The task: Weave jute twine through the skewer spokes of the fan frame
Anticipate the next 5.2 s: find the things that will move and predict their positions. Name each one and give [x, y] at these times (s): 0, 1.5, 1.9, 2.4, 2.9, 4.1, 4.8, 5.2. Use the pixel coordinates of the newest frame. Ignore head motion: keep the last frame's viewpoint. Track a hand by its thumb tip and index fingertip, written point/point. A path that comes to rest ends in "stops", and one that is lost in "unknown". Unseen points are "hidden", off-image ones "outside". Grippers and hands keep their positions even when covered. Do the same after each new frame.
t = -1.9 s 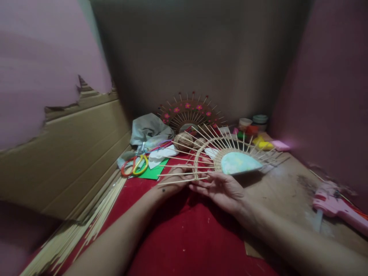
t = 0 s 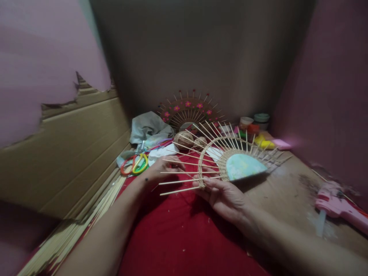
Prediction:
skewer fan frame with pale blue half-round center: [225, 156] [231, 151] [229, 153] [228, 153] [228, 158] stops
jute twine strand: [188, 174] [198, 176] [180, 177] [179, 173] [192, 170] [192, 168] [181, 170] [184, 167]
left hand: [185, 171]/[185, 173] [196, 178]/[200, 178] [166, 177]/[165, 182] [163, 167]/[159, 172] [190, 163]/[190, 165] [184, 170]/[185, 171] [166, 169]/[165, 168] [170, 159]/[168, 161]

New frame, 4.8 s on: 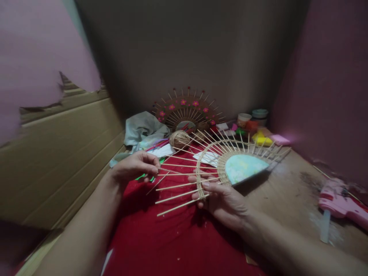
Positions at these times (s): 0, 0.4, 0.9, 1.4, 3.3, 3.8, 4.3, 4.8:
skewer fan frame with pale blue half-round center: [223, 158] [222, 158] [222, 159] [219, 161] [216, 165] stops
jute twine strand: [175, 172] [179, 170] [189, 170] [189, 167] [186, 161] [182, 157] [179, 161] [177, 163]
left hand: [159, 172]/[158, 171] [163, 161]/[162, 163] [189, 163]/[186, 166] [188, 162]/[188, 163] [189, 155]/[190, 157] [176, 150]/[173, 154] [170, 147]/[173, 144] [164, 144]/[164, 141]
right hand: [202, 184]/[193, 178] [203, 184]/[193, 178] [201, 187]/[191, 180] [201, 189]/[192, 184] [198, 201]/[186, 188] [197, 200]/[183, 194] [198, 203]/[186, 192] [198, 205]/[186, 191]

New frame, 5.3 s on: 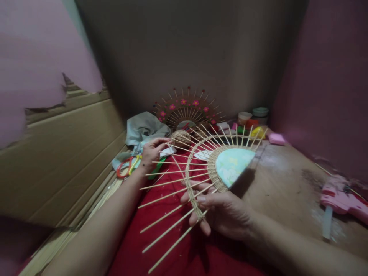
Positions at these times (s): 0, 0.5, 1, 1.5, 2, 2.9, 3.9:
jute twine strand: [178, 164] [179, 154] [174, 142] [176, 141] [185, 153] hidden [205, 130]
left hand: [170, 144]/[170, 142] [195, 155]/[193, 155] [164, 145]/[162, 142] [159, 144]/[158, 139] [182, 155]/[183, 149] [189, 161]/[192, 146] [188, 174]/[197, 156]
right hand: [200, 204]/[187, 191] [202, 212]/[182, 194] [200, 202]/[186, 185] [201, 199]/[191, 187] [199, 200]/[188, 184] [193, 192]/[187, 199] [201, 124]/[200, 117]

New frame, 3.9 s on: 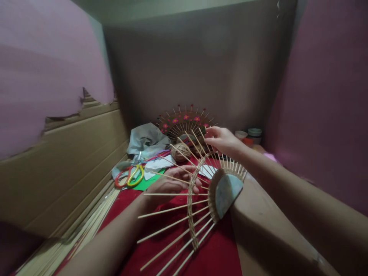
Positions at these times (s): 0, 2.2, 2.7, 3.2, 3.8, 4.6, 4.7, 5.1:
skewer fan frame with pale blue half-round center: [212, 184] [211, 205] [206, 206] [206, 208] [207, 209] [210, 212] [209, 212] [208, 216]
jute twine strand: [206, 147] [204, 160] [196, 171] [198, 175] [195, 162] [199, 159] [200, 159] [211, 165]
left hand: [190, 189]/[198, 171] [198, 179]/[191, 151] [196, 179]/[190, 153] [195, 180]/[191, 156] [194, 180]/[192, 156] [193, 182]/[197, 170] [193, 181]/[198, 168] [201, 185]/[203, 170]
right hand: [203, 142]/[202, 135] [206, 150]/[202, 148] [202, 169]/[201, 174] [203, 174]/[202, 178] [194, 149]/[192, 151] [199, 146]/[198, 147] [199, 147]/[199, 148] [215, 160]/[214, 161]

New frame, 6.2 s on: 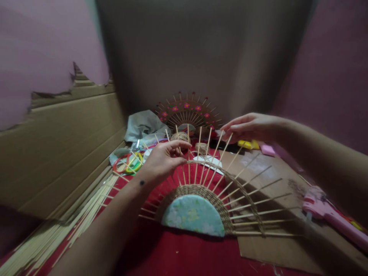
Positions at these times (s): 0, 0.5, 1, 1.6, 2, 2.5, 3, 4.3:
skewer fan frame with pale blue half-round center: [194, 188] [186, 179] [183, 181] [181, 186] [184, 187] [189, 189] [191, 190] [186, 185]
jute twine strand: [217, 148] [214, 151] [182, 153] [186, 159] [188, 160] [198, 162] [201, 156] [191, 129]
left hand: [188, 160]/[193, 148] [172, 152]/[174, 136] [172, 155]/[175, 140] [173, 159]/[181, 143] [177, 160]/[183, 138] [185, 160]/[186, 135] [186, 159]/[184, 135] [185, 156]/[183, 135]
right hand: [232, 130]/[224, 130] [236, 157]/[223, 144] [187, 156]/[182, 155] [186, 162]/[182, 164] [190, 160]/[192, 163] [204, 164]/[207, 163] [209, 155]/[212, 155] [197, 111]/[200, 110]

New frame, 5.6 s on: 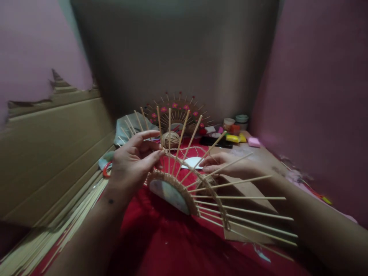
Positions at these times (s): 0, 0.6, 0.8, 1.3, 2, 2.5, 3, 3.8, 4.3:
skewer fan frame with pale blue half-round center: [177, 179] [182, 180] [181, 179] [182, 175] [182, 171] [187, 172] stops
small jute twine ball: [205, 185] [205, 185] [212, 161] [249, 124] [256, 125] [248, 138] [249, 140] [238, 148] [235, 155]
jute twine strand: [193, 149] [193, 149] [202, 160] [229, 140] [243, 140] [253, 156] [253, 158] [242, 152] [231, 132]
left hand: [166, 151]/[160, 134] [170, 153]/[165, 138] [169, 153]/[165, 138] [179, 147]/[176, 137] [192, 153]/[192, 148] [232, 152]/[228, 141] [227, 137]/[224, 141] [233, 147]/[230, 148] [219, 133]/[213, 135]
right hand: [205, 174]/[203, 171] [213, 197]/[197, 181] [213, 173]/[206, 158] [239, 131]/[251, 115] [255, 128]/[255, 118] [255, 142]/[246, 127] [254, 148]/[244, 128] [239, 150]/[232, 137] [236, 157]/[228, 145]

